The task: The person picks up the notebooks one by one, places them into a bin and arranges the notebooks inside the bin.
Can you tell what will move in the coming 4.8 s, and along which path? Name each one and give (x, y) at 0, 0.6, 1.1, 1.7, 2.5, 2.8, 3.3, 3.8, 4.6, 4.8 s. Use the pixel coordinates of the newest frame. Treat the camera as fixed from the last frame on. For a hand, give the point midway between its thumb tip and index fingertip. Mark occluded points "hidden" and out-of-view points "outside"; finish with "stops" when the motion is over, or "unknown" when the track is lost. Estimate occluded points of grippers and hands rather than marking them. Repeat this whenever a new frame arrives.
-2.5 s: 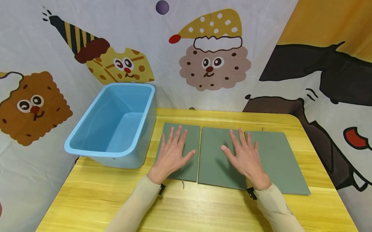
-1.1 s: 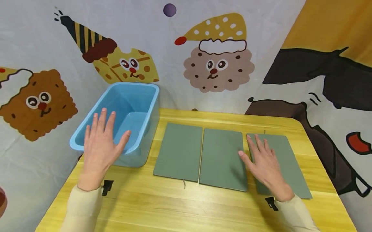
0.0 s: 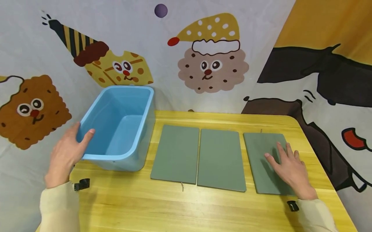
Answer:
green notebook: (271, 162) (271, 162) (271, 163) (272, 163) (273, 164) (271, 164) (271, 161) (275, 148) (234, 133) (220, 131)
left hand: (83, 127) (88, 128) (87, 129) (87, 129) (89, 131) stops
right hand: (275, 149) (285, 158) (284, 158) (285, 157) (286, 155) (287, 155) (290, 150) (300, 139) (264, 123) (249, 120)

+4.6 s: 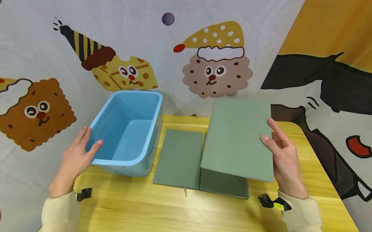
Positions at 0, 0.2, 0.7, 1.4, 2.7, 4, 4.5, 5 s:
green notebook: (239, 138) (226, 135) (196, 128) (159, 123) (129, 127) (139, 141) stops
right hand: (269, 128) (254, 124) (224, 117) (185, 110) (146, 111) (150, 105) (175, 128) (200, 145)

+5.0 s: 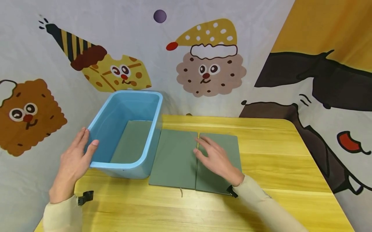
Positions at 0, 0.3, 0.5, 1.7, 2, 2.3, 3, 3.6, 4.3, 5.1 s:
green notebook: (219, 163) (219, 163) (219, 163) (222, 159) (225, 156) (225, 155) (225, 155) (224, 154) (226, 153) (226, 151)
right hand: (195, 144) (207, 150) (211, 156) (218, 180) (225, 177) (227, 169) (234, 154) (234, 150) (238, 144) (242, 138)

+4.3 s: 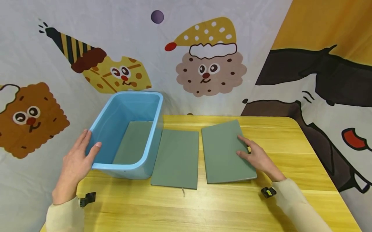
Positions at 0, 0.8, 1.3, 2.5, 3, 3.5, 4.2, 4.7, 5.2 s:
green notebook: (226, 153) (227, 150) (230, 142) (202, 135) (180, 129) (156, 121) (134, 122) (124, 129) (121, 129)
right hand: (239, 144) (243, 138) (250, 134) (226, 127) (206, 117) (180, 109) (153, 110) (141, 116) (135, 115)

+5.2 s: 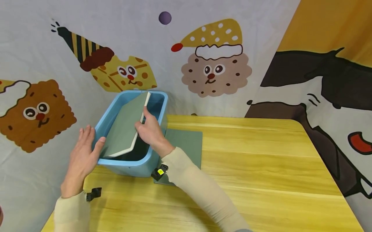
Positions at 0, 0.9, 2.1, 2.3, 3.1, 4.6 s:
green notebook: (126, 126) (137, 139) stops
green notebook: (185, 150) (185, 150) (180, 158) (184, 156) (214, 152) (218, 154)
right hand: (140, 113) (157, 126) (181, 179) (186, 176) (215, 169) (227, 145)

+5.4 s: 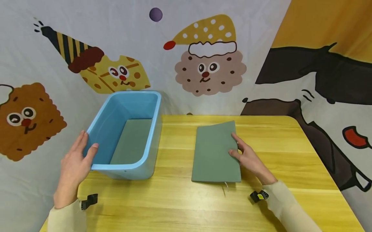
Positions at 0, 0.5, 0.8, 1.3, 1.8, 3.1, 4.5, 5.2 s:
green notebook: (216, 153) (222, 151) (224, 149) (218, 143) (203, 134) (142, 119) (116, 127) (119, 130)
right hand: (232, 141) (240, 138) (243, 137) (241, 131) (229, 121) (169, 105) (129, 110) (126, 114)

